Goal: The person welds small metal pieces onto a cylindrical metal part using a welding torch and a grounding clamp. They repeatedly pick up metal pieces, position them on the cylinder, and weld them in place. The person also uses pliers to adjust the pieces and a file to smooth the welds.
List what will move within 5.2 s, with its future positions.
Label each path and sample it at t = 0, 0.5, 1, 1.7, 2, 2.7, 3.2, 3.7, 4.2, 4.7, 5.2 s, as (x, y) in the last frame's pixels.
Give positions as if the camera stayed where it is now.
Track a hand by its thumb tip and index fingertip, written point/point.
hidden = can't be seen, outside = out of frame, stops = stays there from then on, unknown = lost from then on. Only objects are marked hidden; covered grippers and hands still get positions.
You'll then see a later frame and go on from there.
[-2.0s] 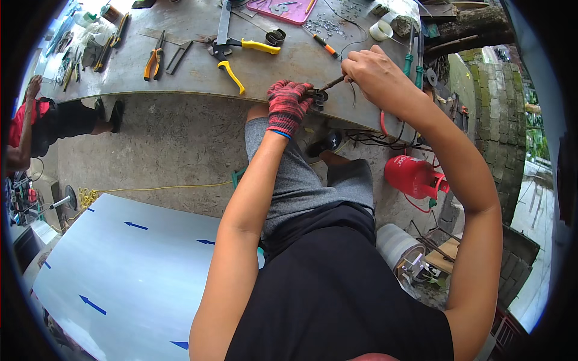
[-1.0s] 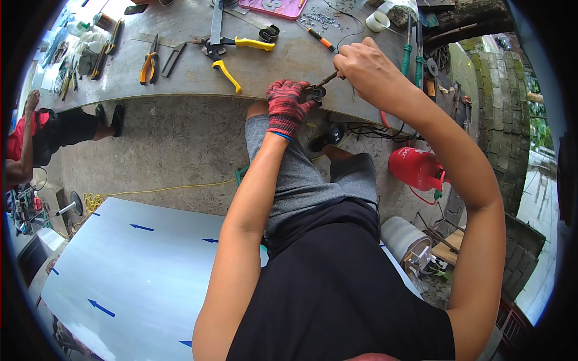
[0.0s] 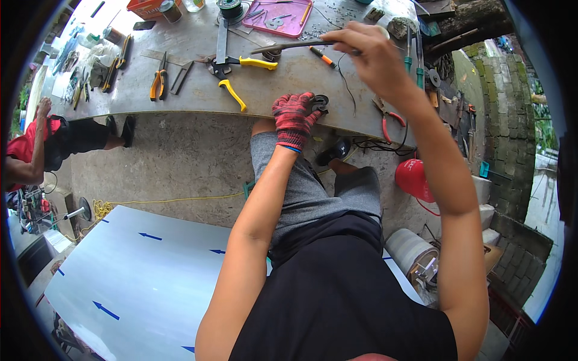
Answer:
S-shaped sheet metal letter: (320, 104) (318, 108) (318, 108) (343, 104) (355, 114) (374, 134) (331, 107) (331, 110) stops
rusty T-handle bending tool: (303, 44) (251, 73) stops
left hand: (318, 114)/(310, 94) (309, 110)/(307, 103) (310, 112)/(310, 103) (333, 118)/(337, 102) (344, 130)/(337, 109) (360, 140)/(360, 124) (322, 101)/(317, 98) (321, 114)/(320, 104) (319, 119)/(320, 108) (324, 118)/(324, 107) (322, 122)/(325, 109)
right hand: (347, 46)/(328, 38) (280, 72)/(259, 71) (310, 79)/(303, 62) (348, 111)/(349, 98) (363, 124)/(367, 106) (375, 143)/(382, 124) (334, 107)/(338, 99) (331, 119)/(341, 104) stops

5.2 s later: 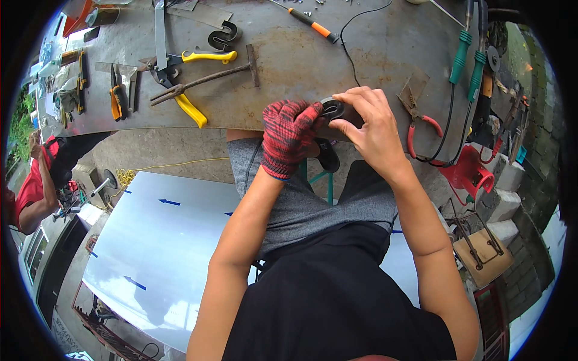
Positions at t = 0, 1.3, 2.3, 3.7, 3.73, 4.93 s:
thin flux applicator stick: hidden hidden hidden (435, 5) (433, 4) outside
left hand: (319, 121)/(320, 108) (320, 111)/(325, 97) (313, 112)/(319, 96) (318, 109)/(321, 95) stops
right hand: (335, 124)/(339, 99) (362, 103)/(359, 89) (371, 95)/(365, 84) (447, 21)/(452, 4) (443, 21)/(448, 3) outside

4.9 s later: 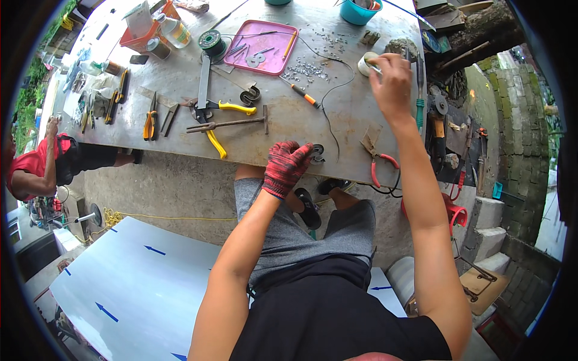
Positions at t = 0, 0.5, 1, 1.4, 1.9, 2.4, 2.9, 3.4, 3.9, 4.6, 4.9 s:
thin flux applicator stick: (374, 68) (385, 74) stops
right hand: (370, 71)/(370, 62) (329, 70)/(324, 69) (321, 66)/(317, 65) (312, 64)/(307, 64) (305, 66)/(304, 64) (306, 62)/(304, 59) (307, 59)/(309, 57) (328, 136)/(327, 128) (322, 147)/(321, 139) (400, 109)/(409, 100) (398, 89)/(404, 71)

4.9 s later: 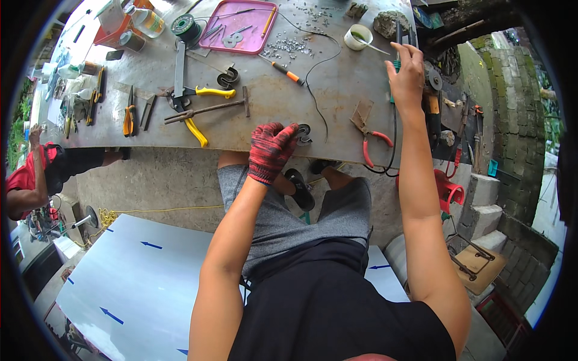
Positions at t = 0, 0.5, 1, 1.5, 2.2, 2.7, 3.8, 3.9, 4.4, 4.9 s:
thin flux applicator stick: (373, 47) (366, 42) (379, 45) (326, 129) (314, 131) (313, 133) (308, 132) stops
right hand: (388, 62)/(394, 44) (377, 45)/(377, 42) (395, 52)/(395, 48) (359, 128)/(354, 122) (340, 133)/(338, 127) (340, 137)/(336, 131) (335, 135)/(329, 129) stops

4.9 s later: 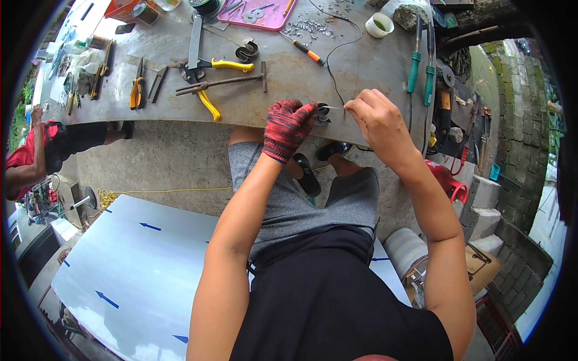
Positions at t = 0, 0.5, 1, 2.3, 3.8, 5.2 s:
S-shaped sheet metal letter: (322, 113) (321, 113) (321, 114) (292, 124) (322, 111) (323, 112)
thin flux applicator stick: (332, 107) (334, 108) (341, 107) (392, 34) stops
left hand: (311, 118)/(316, 105) (311, 118)/(316, 106) (310, 119)/(315, 107) (280, 128)/(286, 115) (316, 120)/(317, 107) (315, 117)/(317, 104)
right hand: (358, 115)/(351, 108) (360, 113)/(353, 107) (369, 109)/(366, 103) (486, 84)/(487, 80) (469, 100)/(476, 96) (385, 142)/(382, 124)

